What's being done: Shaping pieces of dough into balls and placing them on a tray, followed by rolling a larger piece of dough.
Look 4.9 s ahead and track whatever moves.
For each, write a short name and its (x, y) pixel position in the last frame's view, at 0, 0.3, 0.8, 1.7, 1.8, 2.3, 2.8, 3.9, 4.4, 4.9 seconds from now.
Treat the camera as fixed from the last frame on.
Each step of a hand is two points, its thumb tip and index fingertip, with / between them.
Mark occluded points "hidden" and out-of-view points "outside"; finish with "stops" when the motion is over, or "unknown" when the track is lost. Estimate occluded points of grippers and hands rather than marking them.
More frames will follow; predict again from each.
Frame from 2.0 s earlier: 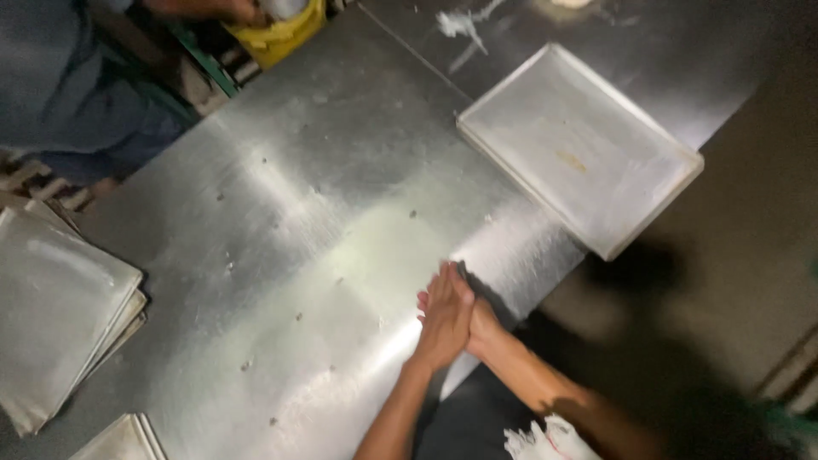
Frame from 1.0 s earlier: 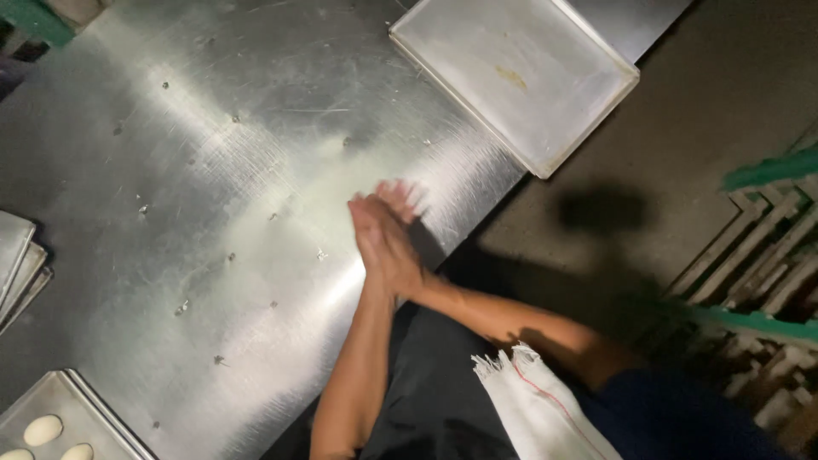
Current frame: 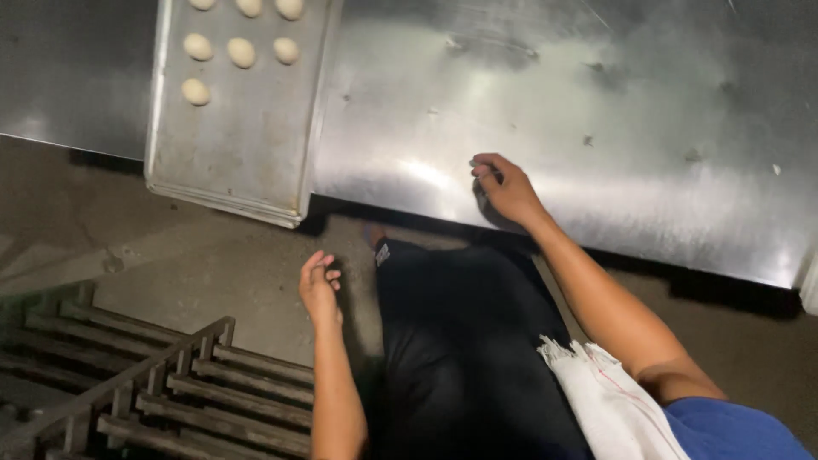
metal tray with seven dough balls: (238, 96) (238, 96) (318, 77) (337, 63) (286, 99) stops
left hand: (320, 263)/(321, 252) (282, 236)/(287, 228) (280, 204)/(286, 205) (255, 201)/(254, 207) (257, 191)/(244, 191) (446, 158)/(487, 170) (409, 208)/(416, 203) (431, 189)/(425, 182) (426, 184)/(411, 180) (482, 220)/(469, 216)
right hand: (480, 172)/(477, 161) (416, 156)/(421, 142) (414, 160)/(426, 138) (420, 151)/(429, 130) (438, 154)/(439, 139) (451, 175)/(461, 143) (577, 201)/(587, 190) (567, 237)/(577, 224) (573, 239)/(577, 227) (647, 236)/(647, 225)

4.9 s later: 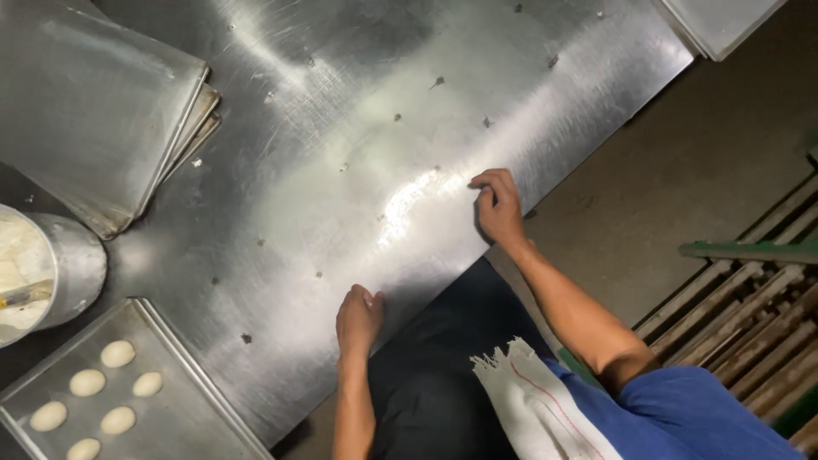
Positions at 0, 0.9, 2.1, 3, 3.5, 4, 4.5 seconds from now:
metal tray with seven dough balls: (128, 402) (128, 402) (128, 402) (128, 402) (134, 373) (142, 366) (171, 380)
thin stack of empty metal trays with a yellow stain: (718, 19) hidden (529, 92) (241, 316) stops
left hand: (378, 295)/(367, 301) (326, 295)/(323, 289) (432, 267)/(428, 256) (245, 447)/(233, 444) outside outside outside
right hand: (486, 190)/(476, 185) (489, 165)/(481, 147) (577, 190)/(585, 180) (378, 366)/(371, 366) (290, 398)/(295, 372) (292, 398)/(299, 373) (329, 389)/(316, 371)

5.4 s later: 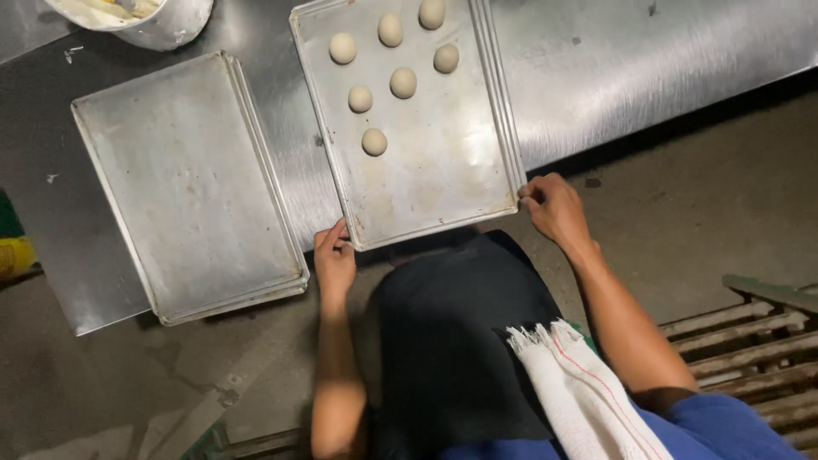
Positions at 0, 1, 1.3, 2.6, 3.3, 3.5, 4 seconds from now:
metal tray with seven dough balls: (406, 109) (400, 161) (364, 170) (206, 137) (229, 129) (249, 128) (244, 171)
thin stack of empty metal trays with a yellow stain: (414, 105) (369, 172) (305, 188) (173, 119) (202, 114) (238, 123) hidden
stack of empty metal trays: (189, 187) (189, 187) (189, 187) (214, 124) (240, 124) (262, 125) (249, 165)
left hand: (347, 245)/(344, 217) (339, 237)/(348, 254) (318, 244)/(319, 264) (173, 209)/(171, 198) (198, 209)/(194, 191) (205, 204)/(201, 188) (297, 196)/(291, 169)
right hand: (525, 201)/(529, 192) (531, 183)/(521, 197) (483, 207)/(489, 214) (329, 196)/(353, 206) (347, 183)/(370, 186) (352, 182)/(379, 179) (384, 240)/(402, 204)

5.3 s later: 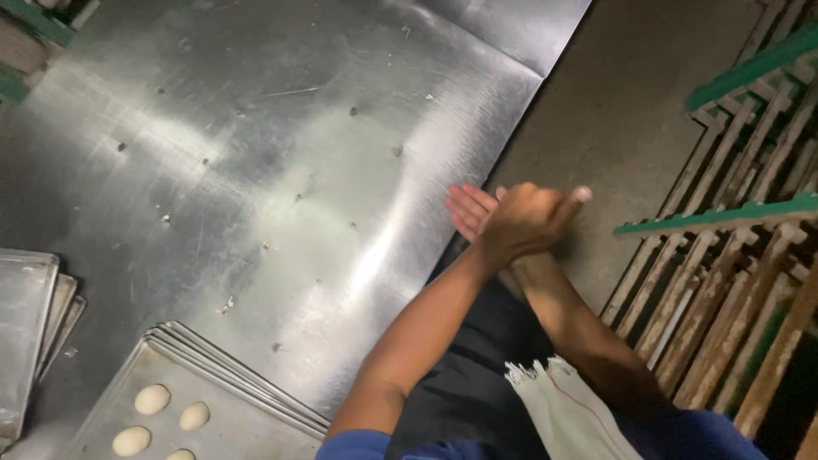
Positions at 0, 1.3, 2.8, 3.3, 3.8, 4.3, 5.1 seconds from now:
left hand: (578, 211)/(571, 203) (628, 262)/(636, 206) (575, 196)/(615, 200) (545, 295)/(549, 251) (439, 221)/(503, 216) (499, 256)/(513, 217) (341, 265)/(394, 237)
right hand: (503, 193)/(466, 187) (607, 175)/(564, 152) (612, 212)/(603, 182) (553, 273)/(527, 241) (468, 253)/(472, 214) (542, 178)/(535, 169) (421, 190)/(425, 166)

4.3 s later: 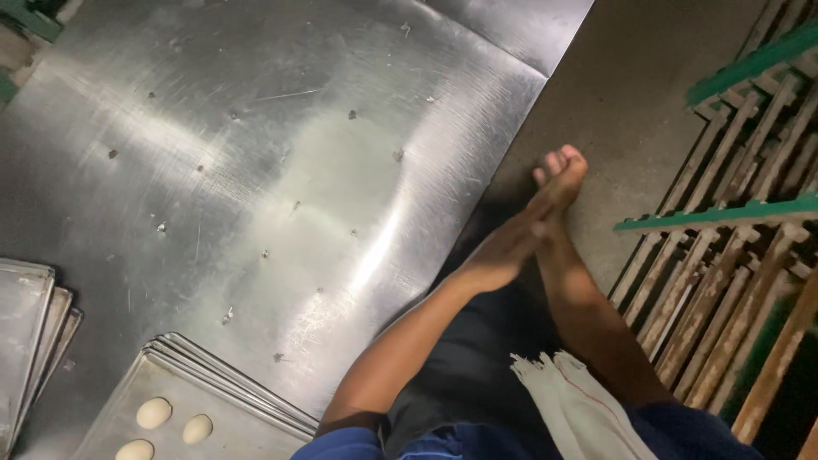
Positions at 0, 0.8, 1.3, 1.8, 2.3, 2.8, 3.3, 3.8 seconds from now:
left hand: (543, 228)/(557, 190) (377, 230)/(431, 205) (333, 300)/(366, 267) (328, 362)/(297, 360) (337, 366)/(310, 365) (404, 414)/(399, 437) (409, 404)/(404, 425) (420, 404)/(416, 425)
right hand: (576, 158)/(567, 149) (452, 163)/(457, 139) (462, 165)/(467, 134) (503, 161)/(509, 133) (514, 135)/(517, 111) outside unknown

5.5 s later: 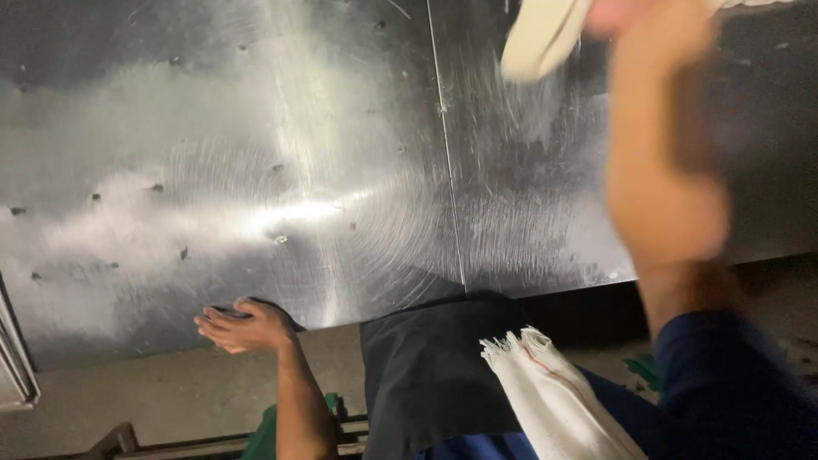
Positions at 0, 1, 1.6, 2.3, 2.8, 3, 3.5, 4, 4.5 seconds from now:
long strip of dough: hidden (437, 171) (378, 261) (321, 264) (430, 239) (436, 266) (458, 254) (477, 267) (466, 251)
left hand: (233, 300)/(208, 308) (313, 204)/(308, 193) (425, 288)/(421, 248) (392, 316)/(405, 282) (461, 204)/(453, 163) (452, 266)/(444, 227) (447, 167)/(432, 130) (401, 294)/(388, 260) (414, 244)/(390, 211)

